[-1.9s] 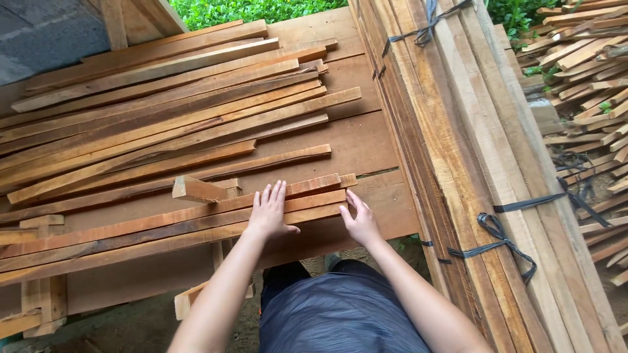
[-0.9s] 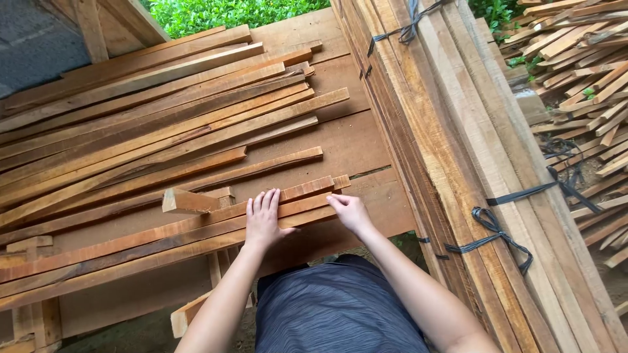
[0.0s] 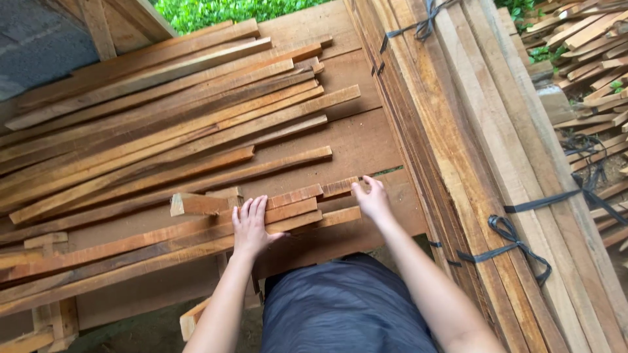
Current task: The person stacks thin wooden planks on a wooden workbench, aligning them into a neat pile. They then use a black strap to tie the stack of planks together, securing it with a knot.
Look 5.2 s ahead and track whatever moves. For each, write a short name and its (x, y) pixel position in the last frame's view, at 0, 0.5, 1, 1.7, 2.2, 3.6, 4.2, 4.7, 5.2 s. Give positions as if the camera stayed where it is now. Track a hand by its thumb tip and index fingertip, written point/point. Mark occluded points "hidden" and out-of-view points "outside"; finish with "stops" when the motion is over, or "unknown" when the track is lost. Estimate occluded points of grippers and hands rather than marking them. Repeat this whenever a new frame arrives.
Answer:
stack of thin wooden planks: (147, 250) (155, 249) (153, 247) (124, 253) stops
right hand: (353, 184)/(363, 178) (350, 187)/(360, 184) (318, 194)/(326, 191) (334, 165)/(317, 180) (314, 163)/(294, 189) (310, 239)/(316, 226) (337, 227)/(333, 212) (332, 185)/(321, 192) (324, 185)/(312, 195)

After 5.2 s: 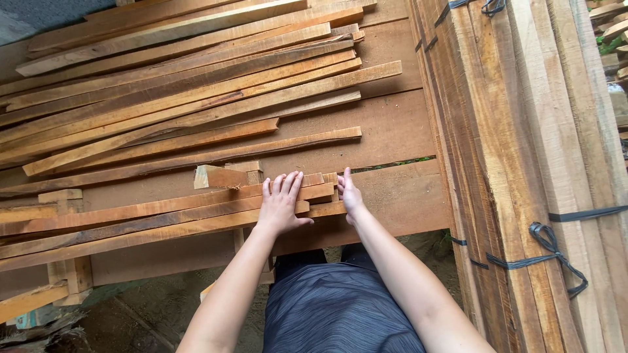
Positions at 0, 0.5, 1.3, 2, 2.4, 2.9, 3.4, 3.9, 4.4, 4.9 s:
left hand: (309, 223)/(300, 173) (310, 211)/(303, 173) (317, 203)/(314, 174) (316, 201)/(314, 171) (315, 209)/(307, 170) (317, 202)/(309, 174) (320, 217)/(313, 167) (315, 214)/(317, 169) stops
right hand: (352, 169)/(336, 177) (340, 175)/(336, 171) (341, 173)/(340, 174) (325, 207)/(333, 191) (328, 202)/(332, 190) (334, 220)/(335, 190) (346, 216)/(350, 187) (364, 147)/(336, 158) (358, 148)/(326, 161) (359, 161)/(337, 175)

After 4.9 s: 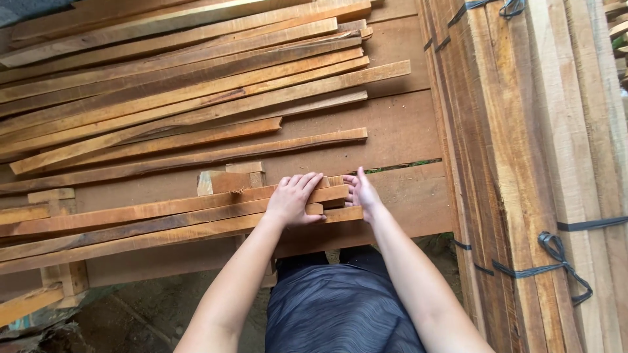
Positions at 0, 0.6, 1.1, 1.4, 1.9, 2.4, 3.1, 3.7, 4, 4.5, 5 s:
left hand: (319, 219)/(321, 173) (320, 218)/(322, 173) (320, 216)/(320, 172) (313, 217)/(304, 171) (286, 226)/(289, 178) (296, 221)/(300, 174) (301, 217)/(308, 181) (303, 218)/(308, 185) (303, 214)/(305, 187) (300, 223)/(304, 176) (269, 238)/(274, 193)
right hand: (362, 165)/(339, 177) (354, 169)/(331, 173) (359, 174)/(348, 170) (343, 172)/(340, 166) (313, 184)/(321, 181) (330, 164)/(330, 166) (325, 149)/(325, 164) (333, 148)/(328, 162) (340, 149)/(324, 158) (339, 151)/(323, 164) (304, 219)/(314, 208)

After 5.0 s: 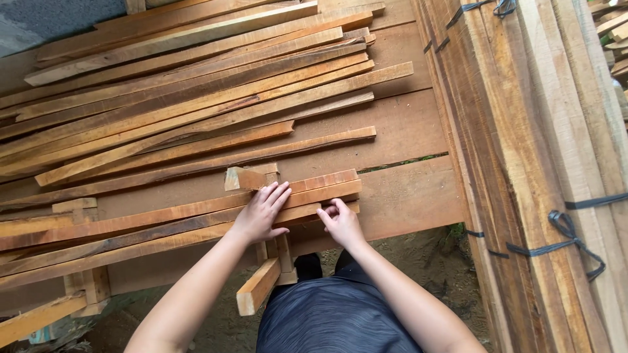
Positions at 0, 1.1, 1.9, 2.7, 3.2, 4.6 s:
stack of thin wooden planks: (169, 229) (184, 223) (168, 226) (121, 246) (126, 246) (120, 245)
left hand: (286, 234)/(290, 189) (313, 222)/(316, 175) (317, 223)/(314, 173) (152, 261)/(134, 215) (142, 267)/(127, 222) (134, 266)/(130, 220)
right hand: (319, 214)/(327, 204) (365, 153)/(351, 161) (349, 160)/(351, 160) (172, 249)/(177, 212) (147, 251)/(130, 221) (150, 265)/(143, 217)

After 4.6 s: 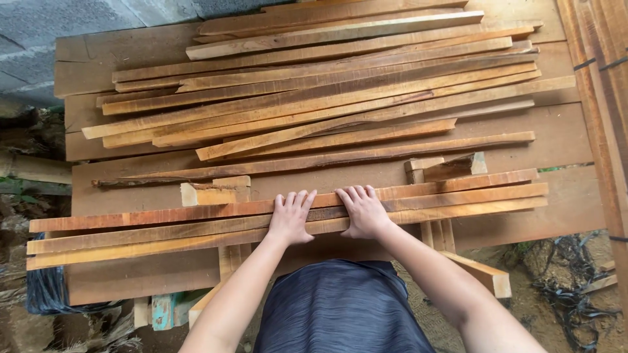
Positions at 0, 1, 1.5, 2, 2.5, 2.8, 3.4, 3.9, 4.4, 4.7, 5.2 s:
stack of thin wooden planks: (304, 215) (302, 216) (298, 214) (286, 214) (302, 216) (298, 211) (281, 222) (245, 228) (253, 216) stops
left hand: (307, 238)/(313, 191) (301, 232)/(313, 197) (320, 233)/(311, 228) (283, 210)/(291, 212) (306, 213)/(312, 216) (314, 208)/(320, 220) (164, 286)/(187, 273) (119, 257)/(155, 241) (121, 249)/(151, 235) (123, 250)/(153, 236) (118, 248)/(143, 234)
right hand: (344, 237)/(339, 189) (349, 236)/(341, 188) (335, 235)/(334, 190) (305, 210)/(311, 199) (324, 208)/(330, 203) (322, 203)/(323, 186) (182, 243)/(181, 211) (137, 226)/(179, 220) (135, 220)/(167, 218) (134, 218)/(160, 220) (152, 231)/(169, 214)

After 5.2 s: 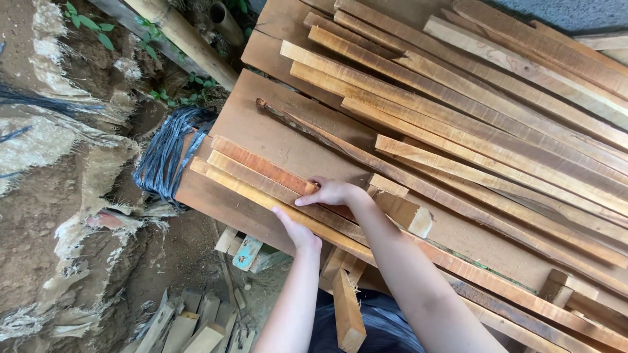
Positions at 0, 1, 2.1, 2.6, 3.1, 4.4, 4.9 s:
stack of thin wooden planks: (414, 265) (466, 302) (464, 307) (468, 295) (482, 292) (470, 288) (484, 291)
left hand: (271, 206)/(283, 196) (353, 264)/(369, 236) (413, 267)/(400, 265) (409, 254)/(405, 255) (459, 335)/(450, 312) (438, 297)/(480, 270) (445, 293)/(484, 268)
right hand: (301, 205)/(309, 187) (423, 310)/(457, 269) outside/(518, 340) (571, 344)/(522, 316) (526, 339)/(503, 344) (496, 331)/(524, 285) (514, 288)/(510, 289)

